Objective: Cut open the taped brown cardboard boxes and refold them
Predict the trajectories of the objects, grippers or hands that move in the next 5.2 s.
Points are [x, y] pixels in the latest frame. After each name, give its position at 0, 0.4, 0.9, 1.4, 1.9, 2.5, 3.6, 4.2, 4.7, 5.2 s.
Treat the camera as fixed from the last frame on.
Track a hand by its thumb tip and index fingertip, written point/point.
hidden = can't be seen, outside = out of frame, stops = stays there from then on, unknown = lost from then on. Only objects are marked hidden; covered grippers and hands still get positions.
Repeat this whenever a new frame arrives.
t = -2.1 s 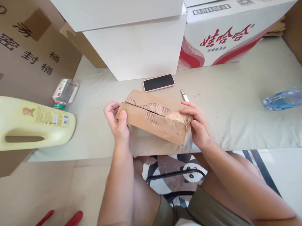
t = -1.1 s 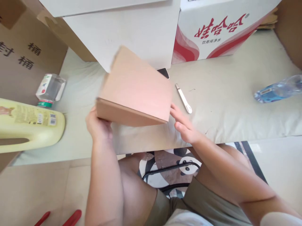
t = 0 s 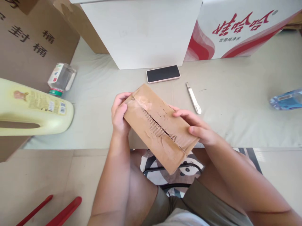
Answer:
white utility knife: [193, 99] [193, 99] [191, 98] [200, 89] [169, 125] [165, 121] [165, 124] [162, 124] [165, 125] [166, 127]
left hand: [126, 102]/[130, 96] [128, 103]/[131, 98] [129, 102]/[134, 99] stops
right hand: [186, 131]/[172, 118] [187, 129]/[174, 117] [189, 112]/[187, 105] [197, 105]/[198, 98] [148, 129]/[150, 128] [152, 122]/[146, 121] [154, 126]/[148, 126] [153, 126]/[147, 126] [155, 127]/[149, 128] [156, 128]/[150, 131]

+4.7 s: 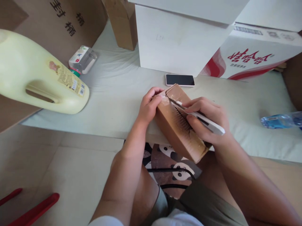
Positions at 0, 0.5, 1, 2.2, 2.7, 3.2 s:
small brown cardboard box: [180, 124] [181, 124] [181, 124] [174, 89] [181, 81] [192, 82]
white utility knife: [198, 117] [200, 118] [209, 126] hidden hidden hidden
left hand: [162, 96]/[164, 94] [162, 96]/[164, 94] [162, 96]/[165, 94] [134, 80]/[141, 81] [142, 87]/[147, 89] [141, 87]/[145, 89]
right hand: [188, 118]/[186, 117] [190, 118]/[187, 119] [192, 121]/[190, 124] [191, 120]/[193, 113] [191, 122]/[190, 112] [206, 115]/[206, 108]

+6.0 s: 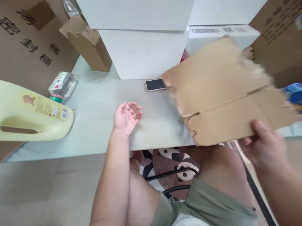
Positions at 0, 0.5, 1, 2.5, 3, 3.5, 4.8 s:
small brown cardboard box: [226, 91] [238, 72] [247, 56] stops
small brown cardboard box: [88, 45] [88, 45] [88, 45] [81, 59] [130, 121] [164, 106] [163, 97]
left hand: [127, 103]/[135, 105] [134, 102]/[140, 103] [131, 100]/[136, 103] [90, 110]/[89, 111] [74, 109]/[89, 105] [120, 100]/[135, 102] [129, 101]/[136, 108]

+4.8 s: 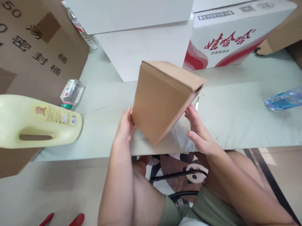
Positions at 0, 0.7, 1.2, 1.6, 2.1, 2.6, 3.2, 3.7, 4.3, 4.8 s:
small brown cardboard box: [164, 100] [176, 113] [167, 124] [155, 128] [152, 129] [154, 123] [156, 122] [156, 123] [157, 122] [158, 121]
white utility knife: [197, 104] [197, 104] [197, 104] [197, 104] [197, 113] [200, 118] [208, 149] [207, 148] [209, 138] [210, 139]
left hand: [130, 106]/[138, 112] [155, 117]/[158, 122] [134, 107]/[133, 96] [125, 108]/[123, 105] [125, 110]/[129, 106] stops
right hand: [186, 133]/[186, 107] [192, 127]/[187, 108] [188, 136]/[180, 113] [184, 130]/[170, 123] [189, 123]/[192, 120] [204, 123]/[195, 114] [205, 152]/[198, 154] [202, 150]/[197, 151] [206, 139]/[198, 140] [205, 138]/[198, 140]

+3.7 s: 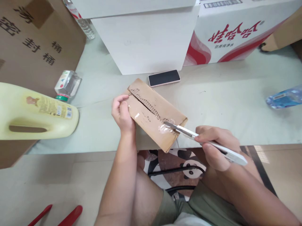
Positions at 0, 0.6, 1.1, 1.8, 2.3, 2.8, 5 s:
small brown cardboard box: [155, 115] [155, 114] [155, 114] [151, 115] [158, 111] [165, 108] [173, 131]
white utility knife: [208, 143] [210, 133] [211, 134] [230, 117] [178, 100] stops
left hand: [125, 102]/[128, 99] [124, 102]/[127, 99] [125, 102]/[127, 98] [120, 101]/[121, 98] unknown
right hand: [202, 145]/[197, 146] [207, 134]/[198, 135] [205, 133]/[198, 135] [227, 115]/[223, 115] [182, 124]/[179, 112] [190, 134]/[184, 109] [208, 115]/[192, 116]

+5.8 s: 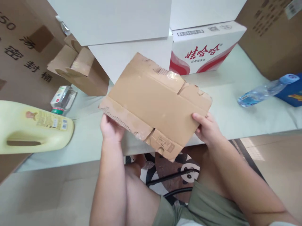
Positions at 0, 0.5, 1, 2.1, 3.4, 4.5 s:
small brown cardboard box: [156, 105] [195, 72] [255, 22] hidden hidden hidden
small brown cardboard box: [88, 72] [88, 72] [88, 72] [75, 80] [147, 113] [142, 120]
left hand: [106, 109]/[114, 107] [104, 113]/[106, 115] [105, 112]/[105, 113] [79, 126]/[79, 129] [103, 118]/[118, 115] [106, 114]/[109, 111]

